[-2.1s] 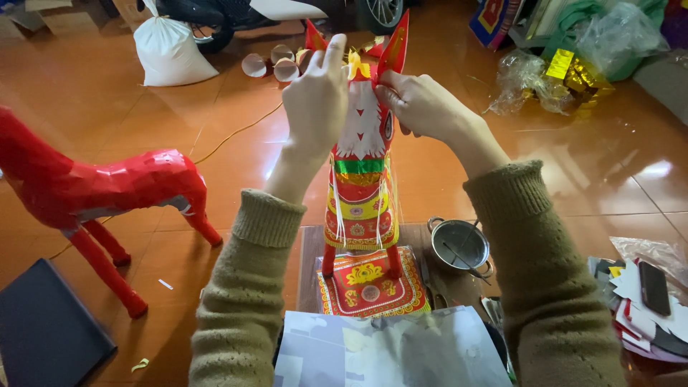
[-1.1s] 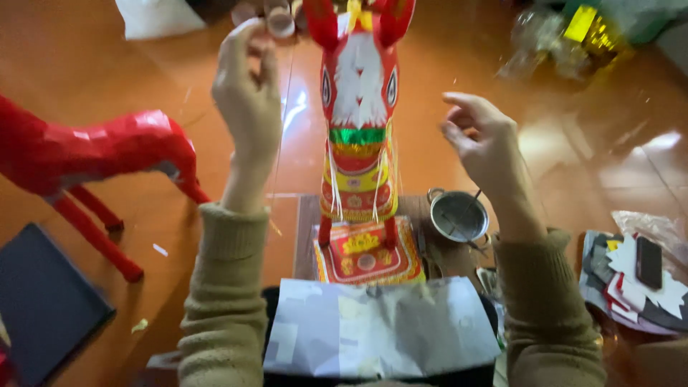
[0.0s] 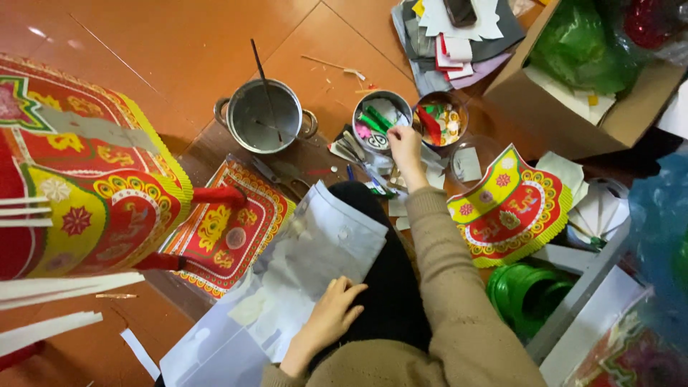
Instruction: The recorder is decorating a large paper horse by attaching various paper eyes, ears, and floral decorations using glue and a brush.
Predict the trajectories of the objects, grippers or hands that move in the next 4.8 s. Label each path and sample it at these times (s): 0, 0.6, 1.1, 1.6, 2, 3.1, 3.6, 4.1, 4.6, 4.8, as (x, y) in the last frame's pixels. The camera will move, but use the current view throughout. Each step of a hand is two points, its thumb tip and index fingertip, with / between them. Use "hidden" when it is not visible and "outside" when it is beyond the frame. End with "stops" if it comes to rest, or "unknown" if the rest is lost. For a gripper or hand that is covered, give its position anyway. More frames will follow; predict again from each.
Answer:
white paper flower: hidden hidden (361, 154) (290, 257) (292, 268) (315, 260) (288, 261) (291, 256) (283, 259) (275, 265)
white paper flower: hidden hidden (361, 154) (295, 251) (298, 261) (326, 256) (342, 209) (422, 142) (411, 135) (406, 132)
left hand: (358, 309)/(364, 288) (361, 298)/(366, 280) (340, 279)/(346, 264) (292, 280)/(288, 264) (291, 286)/(292, 282) (305, 267)/(301, 260) (289, 259)/(280, 252) (277, 265)/(269, 248) (266, 267)/(266, 256) (260, 270)/(257, 268)
right hand: (389, 135)/(389, 132) (388, 103)/(389, 105) (377, 160)/(377, 158) (294, 270)/(300, 270) (297, 284)/(305, 274) (326, 248)/(329, 243) (348, 208)/(346, 206) (428, 139)/(436, 132) (368, 111)/(367, 113) (282, 142)/(287, 132)

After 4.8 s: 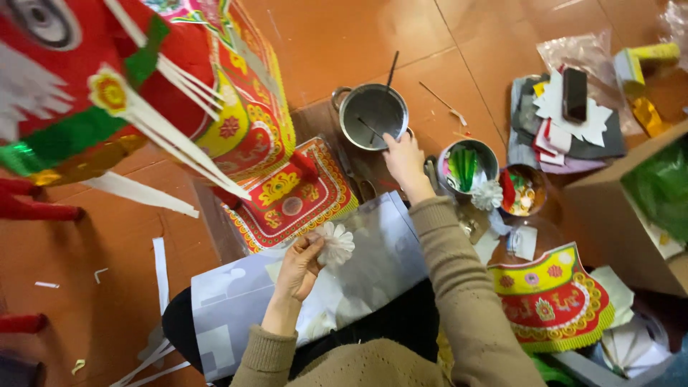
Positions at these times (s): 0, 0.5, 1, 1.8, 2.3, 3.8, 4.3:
white paper flower: (334, 244) (307, 233) (298, 226) (292, 227) (302, 228) (318, 243) (319, 246)
thin wooden glue brush: (378, 134) (369, 156) (355, 167) (332, 239) (372, 176) (379, 138) (379, 138)
left hand: (320, 241)/(317, 238) (293, 233)/(294, 228) (285, 229)/(287, 222) (279, 228)/(287, 224) (290, 229)/(293, 223) (301, 245)/(304, 246) (303, 246)/(302, 252)
right hand: (381, 146)/(388, 139) (387, 178)/(381, 166) (393, 195)/(375, 182) (368, 260)/(353, 252) (400, 205)/(393, 191) (456, 163)/(452, 162) (466, 159)/(463, 154)

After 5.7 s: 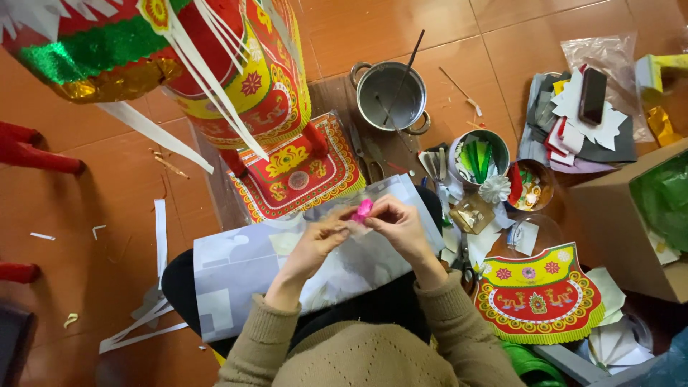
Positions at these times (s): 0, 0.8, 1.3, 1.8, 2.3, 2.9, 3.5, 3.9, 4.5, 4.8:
white paper flower: (349, 223) (349, 218) (365, 224) (367, 229) (384, 220) (372, 222) (349, 217) (350, 218) (345, 217) (344, 214)
small pink paper flower: (363, 210) (350, 205) (362, 205) (374, 205) (386, 205) (376, 217) (367, 224) (353, 222) (350, 220) (347, 214)
small pink paper flower: (365, 207) (399, 199) (410, 191) (471, 163) stops
left hand: (350, 233)/(359, 230) (340, 216)/(349, 210) (359, 220)/(371, 216) (366, 226)/(375, 221) (379, 220)/(389, 217) (358, 226)/(367, 225) (339, 210)/(343, 218) (346, 213)/(348, 223) (357, 220)/(350, 213) (347, 227)/(342, 206)
right hand: (362, 223)/(366, 219) (403, 202)/(405, 198) (417, 190)/(421, 186) (470, 167)/(477, 164) (384, 217)/(388, 210) (393, 210)/(389, 207) (370, 223)/(374, 222) (351, 219)/(355, 213) (361, 211)/(360, 207) (342, 223)/(350, 214)

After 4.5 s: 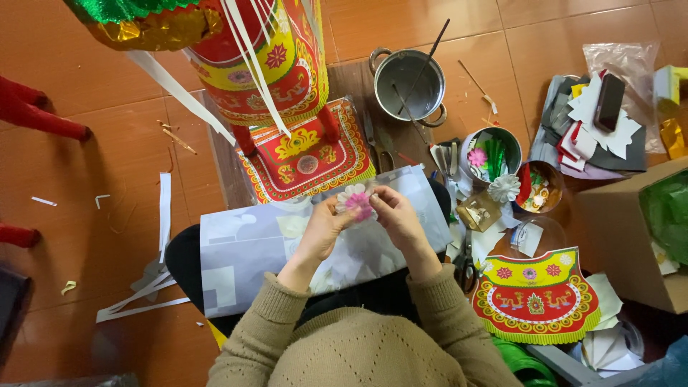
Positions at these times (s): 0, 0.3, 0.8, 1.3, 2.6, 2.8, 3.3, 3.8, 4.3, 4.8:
white paper flower: (355, 202) (353, 199) (333, 186) (327, 180) (310, 157) (309, 156) (312, 154) (333, 171) (308, 154) (258, 110)
small pink paper flower: (359, 205) (356, 200) (341, 188) (328, 179) (310, 159) (309, 156) (312, 154) (329, 167) (307, 155) (258, 110)
thin wooden glue brush: (410, 113) (410, 113) (410, 113) (409, 126) (355, 178) (355, 192) (386, 190) (414, 114) hidden hidden
left hand: (367, 206)/(360, 198) (356, 212)/(352, 191) (334, 189)/(325, 173) (320, 181)/(319, 177) (299, 157)/(305, 153) (297, 161)/(302, 154) (300, 162)/(305, 152) (309, 167)/(321, 158) (309, 202)/(301, 135) (249, 109)/(245, 108)
right hand: (370, 197)/(370, 194) (351, 208)/(359, 200) (341, 208)/(338, 192) (414, 150)/(412, 134) (394, 198)/(382, 190) (396, 207)/(384, 201) (404, 202)/(394, 189) (416, 134)/(414, 102) (306, 167)/(314, 162) (283, 144)/(277, 50)

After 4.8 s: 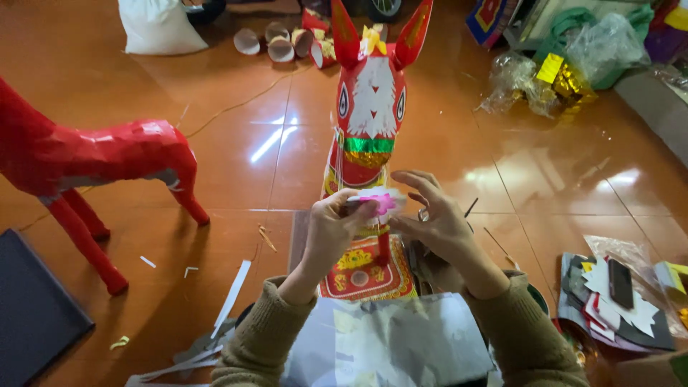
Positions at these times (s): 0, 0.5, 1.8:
white paper flower: (377, 202) (369, 76) (372, 57)
small pink paper flower: (377, 202) (369, 76) (372, 57)
left hand: (378, 199)/(371, 200) (350, 100)/(322, 63) (378, 64)/(346, 29)
right hand: (385, 223)/(393, 177) (379, 70)/(388, 78) (386, 64)/(425, 36)

